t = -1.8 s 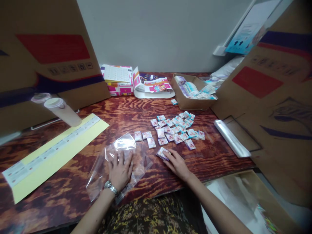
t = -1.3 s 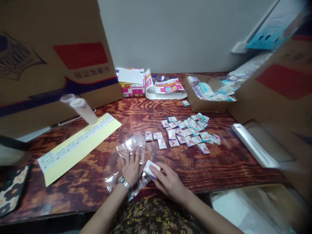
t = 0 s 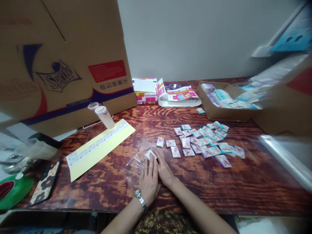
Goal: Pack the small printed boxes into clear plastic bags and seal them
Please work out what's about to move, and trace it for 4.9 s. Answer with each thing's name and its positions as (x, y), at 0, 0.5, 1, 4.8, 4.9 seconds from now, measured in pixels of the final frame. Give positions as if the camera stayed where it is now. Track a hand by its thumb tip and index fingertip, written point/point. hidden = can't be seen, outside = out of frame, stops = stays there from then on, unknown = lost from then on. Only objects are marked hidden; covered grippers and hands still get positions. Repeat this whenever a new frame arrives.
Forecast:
clear plastic bag: (140, 166) (143, 165) (144, 171) hidden (151, 167)
stack of small purple printed boxes: (151, 155) (153, 150) (151, 151) (157, 146) (157, 146)
left hand: (156, 181)/(157, 160) (158, 181)/(158, 163) (138, 183)/(146, 172) unknown
right hand: (156, 160)/(155, 149) (158, 158)/(153, 149) (155, 159)/(152, 152) (225, 149)/(230, 141) (218, 153)/(221, 143)

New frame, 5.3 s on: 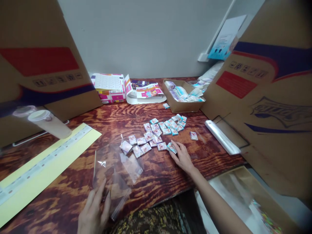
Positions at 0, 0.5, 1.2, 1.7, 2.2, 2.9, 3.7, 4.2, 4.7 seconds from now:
stack of small teal printed boxes: (172, 148) (171, 148) (173, 146) (173, 146) (172, 147) (171, 147) (114, 166) (108, 161) (106, 161)
right hand: (172, 152)/(172, 141) (174, 153)/(172, 145) (176, 150)/(177, 142) (174, 151)/(176, 143) (175, 151)/(176, 143) (172, 152)/(175, 144) (126, 170)/(120, 160) (119, 165)/(115, 155) (123, 169)/(119, 164)

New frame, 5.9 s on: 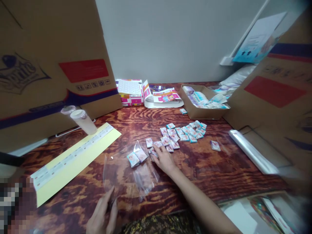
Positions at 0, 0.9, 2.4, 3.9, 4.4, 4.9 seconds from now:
stack of small purple printed boxes: (154, 154) (160, 154) (164, 161) (126, 173) (125, 171) (123, 170)
left hand: (116, 205)/(114, 189) (122, 203)/(120, 187) (116, 201)/(111, 187) unknown
right hand: (153, 155)/(153, 145) (165, 154)/(155, 154) (170, 167)/(165, 158) (131, 178)/(124, 169) (130, 176)/(123, 167) (132, 175)/(122, 170)

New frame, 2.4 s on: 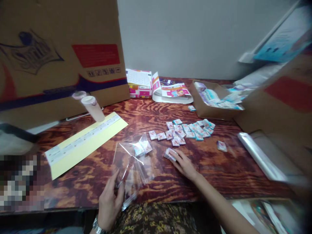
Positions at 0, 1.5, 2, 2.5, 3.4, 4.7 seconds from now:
clear plastic bag: (134, 166) hidden (137, 163) (137, 163) (142, 158) (143, 158)
stack of small purple printed boxes: (170, 155) (134, 160) (133, 158) (132, 157) (135, 151) (133, 149)
right hand: (175, 160)/(171, 152) (137, 165)/(131, 156) (136, 164)/(130, 155) (138, 163)/(130, 157) (138, 158)/(133, 150) (195, 145)/(194, 138)

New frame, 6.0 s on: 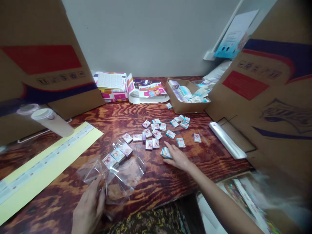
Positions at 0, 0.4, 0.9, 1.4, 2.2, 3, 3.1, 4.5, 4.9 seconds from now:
clear plastic bag: (116, 173) (115, 175) (114, 180) (108, 176) (107, 175) (106, 175) (107, 174) (104, 179) (105, 178)
stack of small teal printed boxes: (166, 153) (168, 153) (160, 164) (112, 180) (95, 185) (97, 182) (96, 183) (95, 169) (95, 169)
left hand: (104, 193)/(102, 178) (102, 195)/(99, 181) (97, 196)/(95, 182) (98, 197)/(96, 181) (99, 203)/(97, 197) (101, 210)/(90, 198) (101, 211)/(91, 198) (101, 210)/(92, 196) (100, 207)/(94, 194)
right hand: (167, 159)/(166, 143) (172, 158)/(168, 149) (163, 173)/(160, 160) (118, 189)/(105, 177) (99, 194)/(91, 178) (106, 189)/(93, 182) (106, 186)/(93, 184) (127, 175)/(120, 172) (156, 138)/(156, 130)

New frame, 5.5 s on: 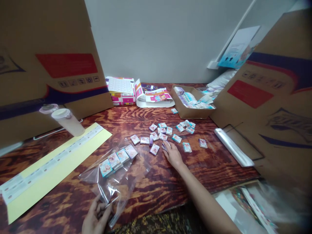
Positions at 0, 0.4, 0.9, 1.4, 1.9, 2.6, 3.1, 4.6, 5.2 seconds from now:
stack of small purple printed boxes: (164, 148) (154, 147) (159, 148) (160, 149) (160, 146) (160, 147) (160, 147) (124, 190) (116, 181)
left hand: (113, 205)/(104, 193) (112, 206)/(103, 192) (112, 206)/(103, 191) (112, 205)/(102, 192) (110, 207)/(102, 194) (110, 207)/(102, 194) (110, 207)/(102, 195) (106, 208)/(111, 194) (104, 208)/(107, 190)
right hand: (166, 149)/(164, 142) (151, 150)/(155, 140) (160, 152)/(159, 142) (162, 153)/(160, 144) (161, 150)/(163, 140) (160, 152)/(161, 142) (161, 151)/(159, 143) (130, 194)/(116, 191) (118, 190)/(107, 184)

